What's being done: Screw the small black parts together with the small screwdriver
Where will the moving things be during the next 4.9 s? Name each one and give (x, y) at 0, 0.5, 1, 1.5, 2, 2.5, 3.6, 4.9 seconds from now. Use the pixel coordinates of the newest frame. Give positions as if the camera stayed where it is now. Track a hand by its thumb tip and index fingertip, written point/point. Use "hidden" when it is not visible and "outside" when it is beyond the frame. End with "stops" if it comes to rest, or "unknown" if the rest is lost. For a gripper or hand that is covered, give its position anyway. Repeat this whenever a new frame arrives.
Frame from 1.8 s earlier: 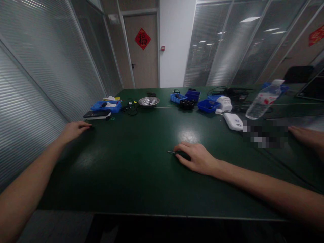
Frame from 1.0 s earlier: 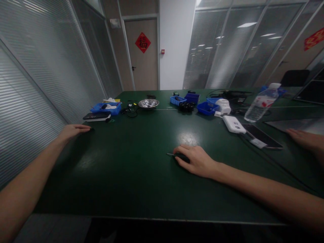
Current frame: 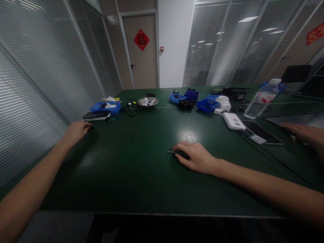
small black part with green marking: (90, 128) (89, 128) (89, 127) (88, 127) (112, 127) (162, 151) (164, 153) (165, 154)
left hand: (90, 128)/(91, 126) (90, 128)/(91, 126) (90, 128)/(92, 126) (90, 128)/(91, 127) (115, 128)/(115, 128) (166, 154)/(166, 148) (166, 155)/(169, 154) (169, 159)/(172, 152)

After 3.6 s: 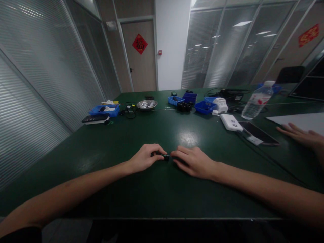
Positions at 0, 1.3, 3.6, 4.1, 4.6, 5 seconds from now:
small black part with green marking: (162, 156) (163, 157) (87, 132) stops
left hand: (164, 158)/(167, 156) (167, 162)/(170, 155) (89, 131)/(88, 131) unknown

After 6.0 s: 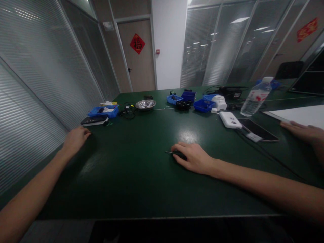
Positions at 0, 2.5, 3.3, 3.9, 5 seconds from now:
small black-handled screwdriver: (178, 154) (179, 153) (177, 157) (172, 158) (179, 138)
small black part with green marking: (88, 134) (162, 152) (159, 155) (159, 158) (159, 150)
right hand: (176, 156)/(172, 152) (177, 155)/(173, 150) (175, 160)/(170, 155) (172, 163)/(167, 158) (176, 140)/(174, 137)

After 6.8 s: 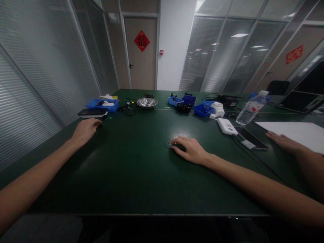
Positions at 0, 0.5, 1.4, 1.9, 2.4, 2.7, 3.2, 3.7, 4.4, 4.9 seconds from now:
small black-handled screwdriver: (178, 146) (179, 146) (178, 146) (179, 151) (178, 155) (178, 157) (175, 157) (177, 152) stops
small black part with green marking: (98, 125) (99, 125) (118, 130) (158, 154) (157, 154) (158, 155) (160, 156) (159, 154) (148, 155) (143, 137)
left hand: (99, 127)/(101, 123) (100, 126)/(101, 124) (122, 133)/(120, 132) (162, 159)/(163, 151) (160, 157)/(161, 155) (161, 159)/(162, 156) (163, 162)/(165, 157) (161, 161)/(162, 156) (148, 158)/(151, 156) (145, 139)/(145, 137)
right hand: (175, 149)/(173, 145) (175, 149)/(172, 145) (175, 149)/(172, 145) (176, 154)/(173, 150) (175, 159)/(172, 155) (175, 161)/(171, 156) (172, 161)/(168, 156) (173, 154)/(170, 149) stops

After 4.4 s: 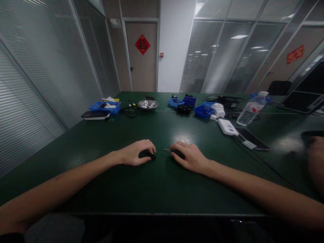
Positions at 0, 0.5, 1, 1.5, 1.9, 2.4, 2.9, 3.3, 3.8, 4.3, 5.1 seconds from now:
small black part with green marking: (149, 155) (144, 139) (113, 124) (104, 122) (107, 123) stops
left hand: (149, 159)/(152, 157) (146, 141)/(146, 138) (117, 127)/(116, 125) (107, 124)/(106, 122) (110, 125)/(110, 121) (111, 125)/(111, 123) (110, 124)/(110, 123) (110, 123)/(110, 123) (109, 123)/(109, 122) (111, 123)/(113, 122) (112, 124)/(112, 123)

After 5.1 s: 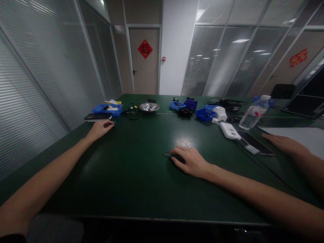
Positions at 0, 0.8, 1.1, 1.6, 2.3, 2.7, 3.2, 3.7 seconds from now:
small black part with green marking: (109, 125) (108, 123) (108, 124) (108, 124) (109, 124) (112, 126) (118, 127) (159, 159)
left hand: (113, 126)/(114, 125) (113, 127)/(113, 122) (113, 127)/(113, 122) (114, 127)/(113, 123) (114, 126)/(113, 125) (116, 127)/(117, 126) (122, 129)/(122, 128) (158, 161)/(159, 158)

